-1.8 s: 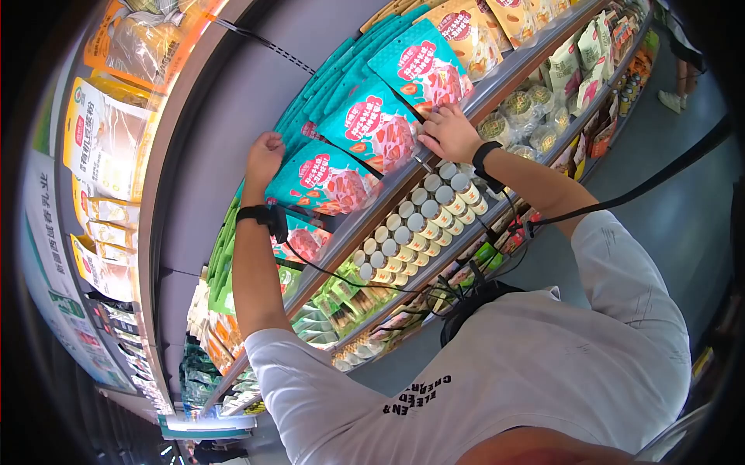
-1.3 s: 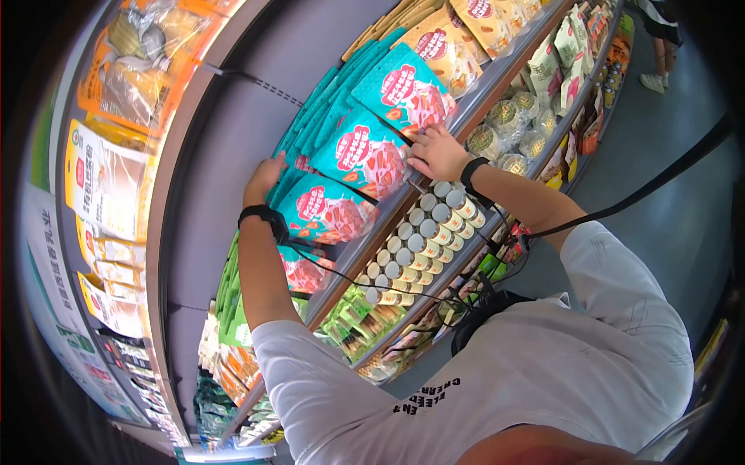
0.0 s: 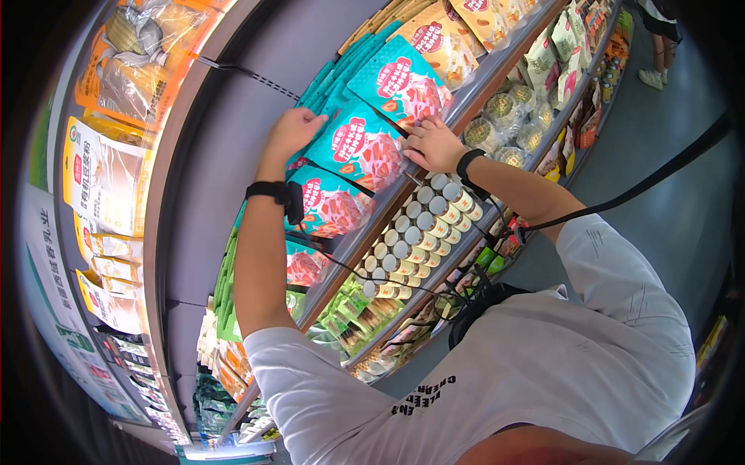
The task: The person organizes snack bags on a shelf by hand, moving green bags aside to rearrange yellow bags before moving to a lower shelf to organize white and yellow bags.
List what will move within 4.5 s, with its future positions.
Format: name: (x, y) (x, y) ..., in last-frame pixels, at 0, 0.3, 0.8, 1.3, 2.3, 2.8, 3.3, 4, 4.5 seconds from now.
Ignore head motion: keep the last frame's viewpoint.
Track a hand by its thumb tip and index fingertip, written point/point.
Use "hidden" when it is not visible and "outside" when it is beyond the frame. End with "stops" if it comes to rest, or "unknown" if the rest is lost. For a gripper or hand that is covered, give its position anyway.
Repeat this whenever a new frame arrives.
left hand: (323, 119)/(312, 122) (317, 134)/(306, 132) (311, 137)/(304, 135) (315, 135)/(307, 122) (446, 331)/(442, 331) (483, 307)/(482, 313) (485, 220)/(484, 221) (396, 27)/(393, 20) (400, 7)/(395, 4)
right hand: (408, 153)/(405, 143) (410, 152)/(408, 144) (409, 152)/(407, 143) (412, 150)/(413, 144) (443, 68)/(446, 59) (453, 5)/(446, 2) outside outside outside

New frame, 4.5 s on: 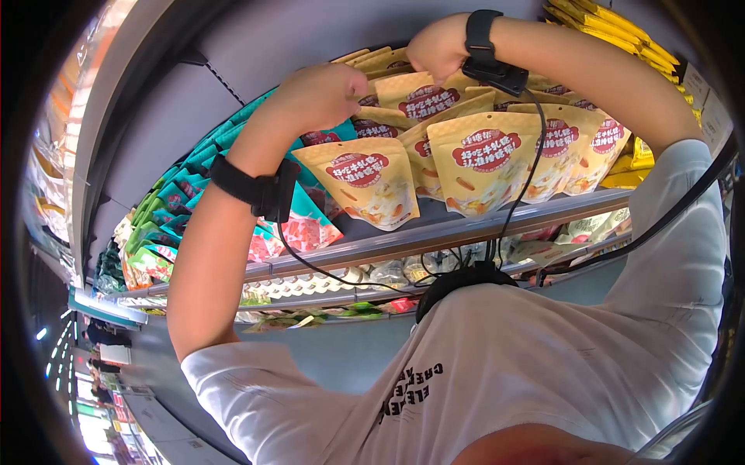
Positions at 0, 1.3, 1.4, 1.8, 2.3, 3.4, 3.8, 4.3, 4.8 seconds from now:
yellow snack pouch with red label: (375, 126) (376, 121) (375, 121) (353, 129) (336, 133) (348, 129) stops
yellow snack pouch with red label: (424, 100) (430, 100) (430, 100) (427, 103) (427, 101) (417, 105) (417, 108) (419, 109) (413, 113)
yellow snack pouch with red label: hidden hidden hidden hidden hidden (454, 74) (434, 75) (425, 66) (425, 79)
left hand: (355, 100)/(359, 85) (357, 111)/(346, 106) (358, 111)/(346, 108) (327, 117)/(326, 117) (301, 123)/(306, 123) (359, 98)/(353, 92) (388, 98)/(374, 99) (394, 94)/(377, 99) (391, 96)/(370, 99)
right hand: (443, 85)/(444, 70) (458, 87)/(456, 79) (459, 85)/(457, 78) (455, 84)/(455, 79) (455, 82)/(455, 78) (461, 69)/(463, 63) (427, 62)/(428, 55) (428, 41)/(426, 39) (430, 72)/(434, 67)

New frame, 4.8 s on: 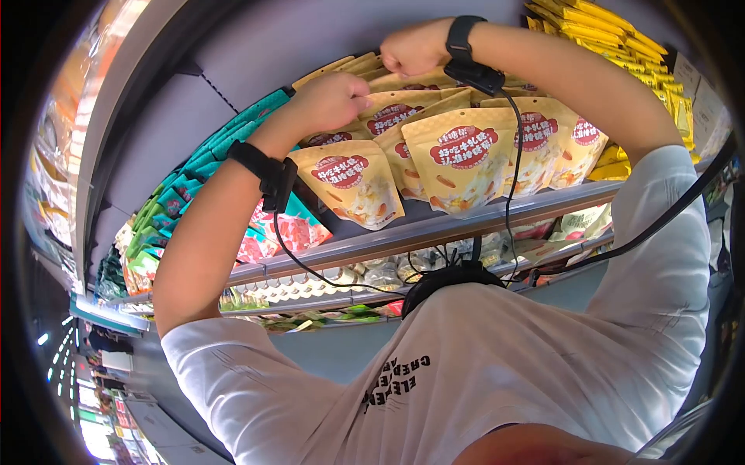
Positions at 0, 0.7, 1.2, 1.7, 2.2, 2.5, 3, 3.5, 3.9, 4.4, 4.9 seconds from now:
yellow snack pouch with red label: (405, 83) (384, 92) (378, 90) hidden hidden hidden hidden hidden hidden hidden hidden
yellow snack pouch with red label: hidden hidden hidden (340, 66) (346, 63) (367, 55) (365, 66) hidden hidden hidden hidden
left hand: (370, 100)/(350, 104) (365, 104)/(357, 106) (354, 41)/(347, 42) (367, 55)/(361, 52) (357, 54)/(354, 49) (375, 38)/(369, 39) (388, 47)/(386, 47) (352, 24)/(351, 29) (328, 174)/(332, 136) (319, 173)/(314, 158) (293, 180)/(290, 168)
right hand: (407, 75)/(411, 70) (378, 84)/(381, 80) (453, 33)/(458, 27) (576, 78)/(584, 78) (573, 82)/(580, 82) (568, 95)/(573, 92) (565, 103)/(566, 99) (538, 93)/(540, 90) (429, 78)/(432, 73) (323, 122)/(325, 111) (317, 124)/(321, 120)

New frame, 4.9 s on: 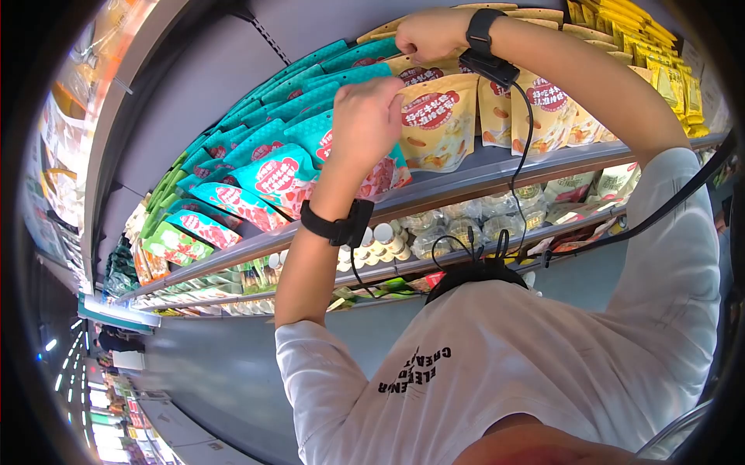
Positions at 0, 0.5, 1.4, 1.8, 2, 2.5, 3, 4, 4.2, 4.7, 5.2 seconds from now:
yellow snack pouch with red label: (435, 122) (448, 120) (445, 116) stops
yellow snack pouch with red label: (421, 72) (432, 63) (440, 58) stops
yellow snack pouch with red label: (495, 112) (495, 112) (495, 112) (495, 112) (495, 112) (502, 92) (501, 89) (507, 74) (505, 80) (512, 70) (512, 70)
left hand: (403, 100)/(401, 88) (412, 90)/(411, 82) (419, 84)/(404, 82) (416, 80)/(404, 79) (415, 78)/(404, 77) (412, 79)/(401, 81) (413, 77)/(401, 80) (412, 78)/(400, 80) (411, 77)/(398, 75) (401, 21)/(390, 20) (408, 30)/(403, 25)
right hand: (420, 55)/(419, 54) (448, 53)/(451, 51) (433, 45)/(437, 34) (424, 53)/(424, 50) (418, 58)/(422, 55) (500, 54)/(498, 50) (512, 41)/(518, 42) (531, 46)/(529, 42) (536, 62)/(536, 56) (474, 14)/(478, 10) (464, 31)/(457, 23)

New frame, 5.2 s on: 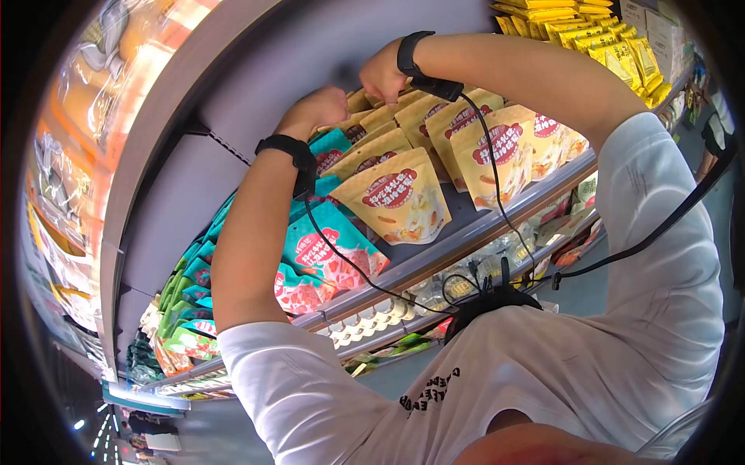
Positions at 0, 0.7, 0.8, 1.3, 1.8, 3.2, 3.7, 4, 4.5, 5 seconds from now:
yellow snack pouch with red label: (353, 105) (358, 98) (359, 96) (358, 127) (346, 134) (346, 133) (344, 135) (344, 135) (344, 135) hidden
yellow snack pouch with red label: (387, 114) (393, 110) (404, 105) (424, 99) (411, 115) stops
left hand: (347, 118)/(343, 112) (341, 86)/(336, 83) (343, 81)/(336, 76) (357, 121)/(352, 123) (336, 132)/(349, 129) (323, 154)/(327, 149) (331, 108)/(330, 109) (319, 99)/(317, 100) (335, 94)/(331, 96) (363, 98)/(358, 92)
right hand: (397, 106)/(390, 98) (427, 98)/(425, 88) (435, 90)/(434, 79) (444, 74)/(442, 66) (444, 89)/(444, 76) (425, 92)/(420, 82) (411, 80)/(416, 74) (421, 83)/(421, 78) (439, 72)/(434, 72) (438, 88)/(438, 79)

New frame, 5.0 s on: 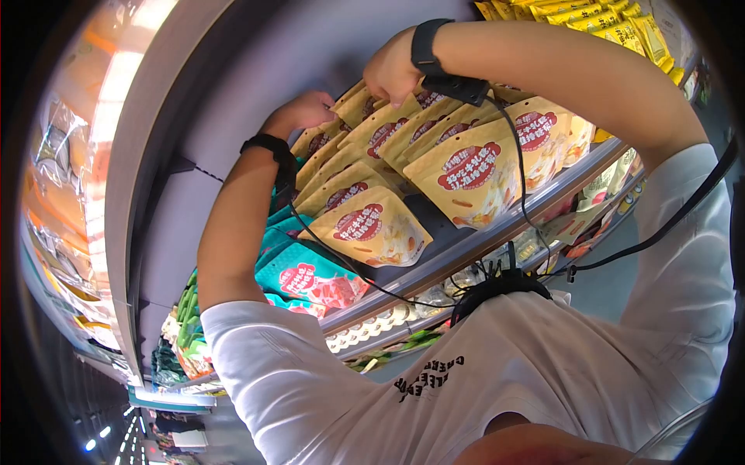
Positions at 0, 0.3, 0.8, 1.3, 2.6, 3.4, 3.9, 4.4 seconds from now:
yellow snack pouch with red label: (359, 107) (361, 114) (400, 113) (384, 127) (417, 95) stops
yellow snack pouch with red label: (314, 138) (322, 139) (318, 139) (314, 139) (323, 121) (369, 87) (311, 130) (322, 120)
left hand: (335, 117)/(331, 109) (355, 118)/(349, 118) (310, 149)/(305, 152) (303, 168)/(303, 167) (326, 109)/(321, 110) (337, 97)/(341, 102) (301, 133)/(299, 132) (309, 122)/(307, 126)
right hand: (401, 107)/(402, 95) (407, 114)/(408, 101) (417, 84)/(412, 80) (417, 101)/(412, 96) (601, 110)/(601, 74) (644, 217)/(648, 207) (627, 221)/(631, 211) (616, 221)/(616, 213)

